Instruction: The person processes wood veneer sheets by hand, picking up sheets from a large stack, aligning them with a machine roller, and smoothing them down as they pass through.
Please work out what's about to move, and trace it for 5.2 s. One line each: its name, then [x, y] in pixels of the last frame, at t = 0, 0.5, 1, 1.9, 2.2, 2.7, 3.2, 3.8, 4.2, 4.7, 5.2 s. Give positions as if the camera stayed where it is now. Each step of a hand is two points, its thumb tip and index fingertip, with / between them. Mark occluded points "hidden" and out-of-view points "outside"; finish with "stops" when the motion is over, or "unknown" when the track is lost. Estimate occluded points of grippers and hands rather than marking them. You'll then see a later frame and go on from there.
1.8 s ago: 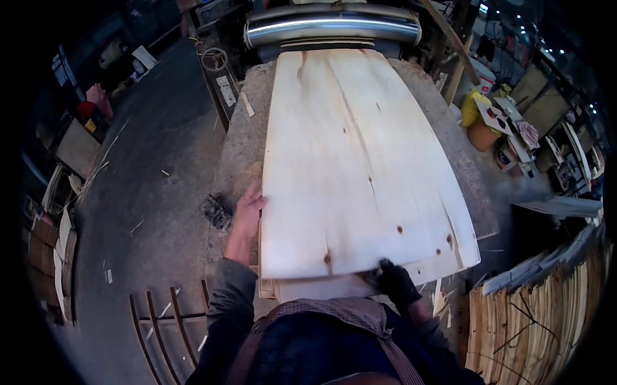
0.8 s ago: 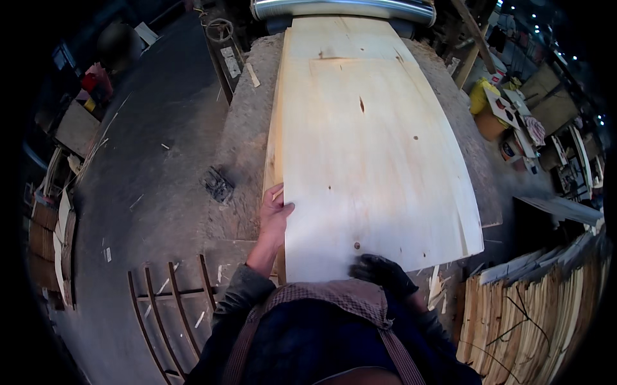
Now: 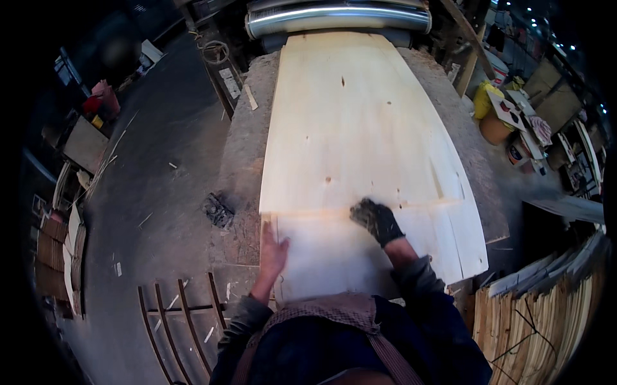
pale veneer sheet with a small dark slit: [355, 111] [340, 74] [340, 74] hidden hidden hidden hidden hidden hidden hidden hidden
plain pale veneer sheet: [347, 250] [358, 209] [324, 202] [339, 76] [339, 76] [339, 76] hidden hidden hidden hidden hidden
pale veneer sheet with a torn hole: hidden hidden hidden [362, 211] [364, 185] [349, 174] [360, 103] [318, 64] [318, 64] hidden hidden
tan veneer sheet with many small knots: hidden hidden hidden hidden hidden hidden [360, 242] [365, 188] [350, 190] [363, 123] [319, 78]
white veneer sheet with long cracks: hidden hidden hidden hidden hidden hidden hidden hidden hidden [353, 255] [367, 196]
left hand: [288, 241]/[267, 223] [289, 245]/[278, 224] [285, 231]/[276, 200] [291, 246]/[269, 229] [285, 241]/[278, 217] [270, 218]/[269, 192] [295, 252]/[274, 233] [288, 243]/[280, 224] [277, 231]/[271, 205] [291, 248]/[270, 230] [289, 250]/[280, 228]
right hand: [374, 203]/[361, 201] [361, 249]/[350, 243] [397, 296]/[389, 297] [361, 188]/[352, 183] [371, 276]/[357, 274] [384, 295]/[382, 288] [363, 180]/[356, 178] [365, 283]/[353, 283] [393, 293]/[386, 295] [367, 198]/[360, 199] [358, 235]/[349, 230]

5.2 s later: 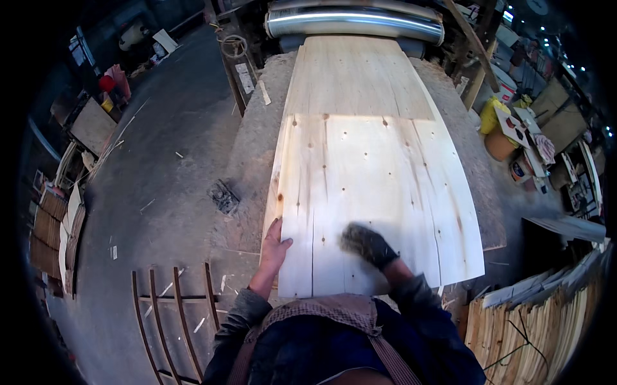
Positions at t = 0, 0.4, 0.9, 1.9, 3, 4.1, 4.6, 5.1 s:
white veneer sheet with long cracks: [371, 193] [370, 174] [368, 137] [356, 59] hidden hidden hidden hidden
tan veneer sheet with dimpled grain: hidden hidden [339, 268] [376, 178] [365, 90] hidden hidden hidden
pale veneer sheet with a row of brown knots: hidden hidden hidden hidden [370, 203] [374, 130] [355, 51] [355, 51]
pale knotted veneer sheet with a notch: hidden hidden hidden hidden hidden [340, 261] [340, 261] [374, 172]
left hand: [291, 240]/[284, 218] [296, 227]/[291, 198] [278, 225]/[263, 207] [301, 228]/[295, 204] [290, 237]/[282, 217] [281, 227]/[264, 207] [290, 242]/[275, 219] [291, 233]/[303, 209]
right hand: [360, 231]/[351, 226] [383, 292]/[375, 294] [369, 242]/[366, 236] [379, 285]/[368, 288] [363, 192]/[354, 189] [373, 229]/[362, 224] [366, 189]/[360, 183] [369, 275]/[359, 275]

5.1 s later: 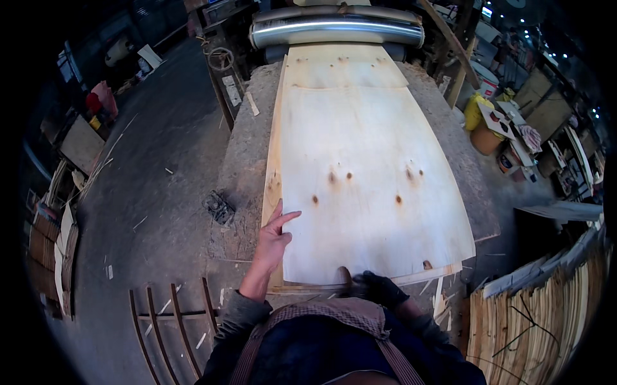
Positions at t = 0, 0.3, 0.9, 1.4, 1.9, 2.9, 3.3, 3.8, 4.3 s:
pale knotted veneer sheet with a notch: [364, 173] [357, 160] [355, 108] [341, 75] [341, 75] hidden hidden hidden hidden
wavy veneer sheet with grey streaks: hidden hidden [353, 228] [356, 183] [355, 166] [357, 156] [358, 154] [354, 157] [366, 164]
left hand: [289, 238]/[299, 213] [271, 223]/[271, 195] [284, 250]/[264, 232] [273, 239]/[268, 223] [271, 216]/[270, 189] [277, 235]/[269, 218] [280, 232]/[266, 219] [274, 230]/[259, 224] [265, 223]/[259, 216]
right hand: [368, 274]/[358, 275] [377, 268]/[371, 270] [361, 180]/[352, 177] [351, 251]/[340, 248] [366, 273]/[363, 282] [367, 291]/[365, 281] [411, 266]/[411, 262] [459, 237]/[477, 234] [452, 239]/[457, 237]

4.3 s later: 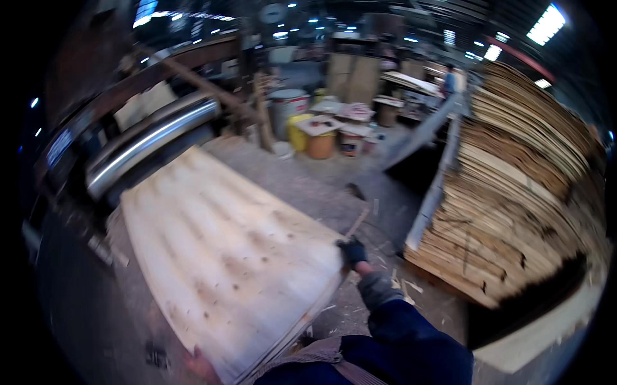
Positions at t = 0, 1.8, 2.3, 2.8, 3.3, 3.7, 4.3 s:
wavy veneer sheet with grey streaks: [227, 252] [196, 213] stops
bundle of veneer sheets: [530, 96] [527, 66] [524, 79] [551, 123] [520, 191] [511, 176] [463, 176]
left hand: [197, 353]/[188, 351] [525, 65]/[522, 47] [509, 72]/[510, 69] [536, 113]/[546, 108] [497, 262]/[510, 249] [436, 156]/[424, 132] [402, 227]/[395, 217]
right hand: [335, 246]/[339, 241] [549, 74]/[549, 74] [544, 94]/[545, 90] [584, 163]/[585, 152] [567, 320]/[562, 296] [519, 306]/[516, 297] [485, 296]/[480, 290]

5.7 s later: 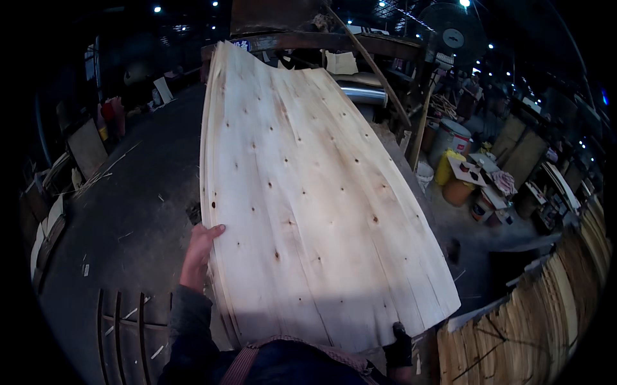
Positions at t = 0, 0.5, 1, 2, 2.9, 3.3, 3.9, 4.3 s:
streaked veneer sheet with a centre split: hidden hidden hidden [268, 154] [295, 133] [298, 135] [279, 114] [279, 114]
pale veneer sheet with oval brown knots: hidden hidden hidden hidden [293, 245] [293, 245] [293, 245] [288, 193]
left hand: [223, 226]/[226, 224] [244, 222]/[244, 223] [242, 220]/[236, 213] [227, 216]/[232, 204] [236, 249]/[227, 236] [226, 240]/[224, 230] [221, 230]/[222, 227] [227, 230]/[227, 225]
right hand: [397, 324]/[396, 319] [388, 296]/[386, 294] [356, 281]/[353, 282] [320, 290]/[322, 286] [317, 224]/[311, 224] [316, 212]/[313, 214] [303, 239]/[297, 235] [314, 291]/[308, 291]

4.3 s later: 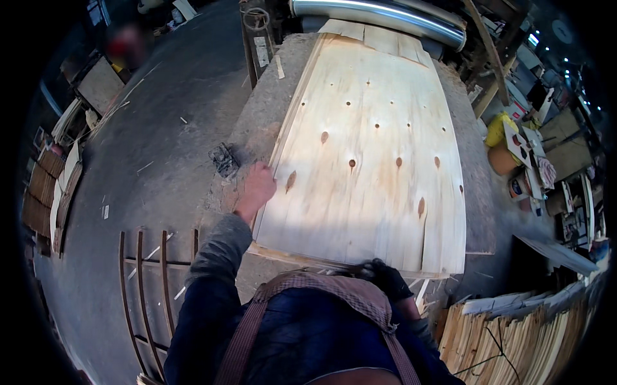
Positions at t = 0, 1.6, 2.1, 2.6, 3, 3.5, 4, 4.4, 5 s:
pale veneer sheet with oval brown knots: [364, 149] [367, 122] [314, 165] [331, 133] [385, 127] [388, 104] [383, 65] [390, 42] hidden
white veneer sheet with small dark knots: hidden [356, 206] [356, 206] [356, 206] [356, 206] [356, 206] [356, 206] [388, 144] [385, 140]
left hand: [272, 180]/[271, 173] [390, 289]/[411, 276] [177, 284]/[178, 293] [241, 221]/[244, 215] [319, 228]/[324, 224] [315, 196]/[319, 194] [279, 207]/[266, 191] [273, 188]/[271, 178] [272, 167]/[275, 161]
right hand: [372, 267]/[364, 265] [470, 212]/[458, 198] [440, 158]/[421, 142] [386, 162]/[385, 159] [401, 237]/[405, 229] [445, 202]/[444, 198] [443, 131]/[445, 128] [384, 224]/[378, 214] [372, 272]/[374, 260]

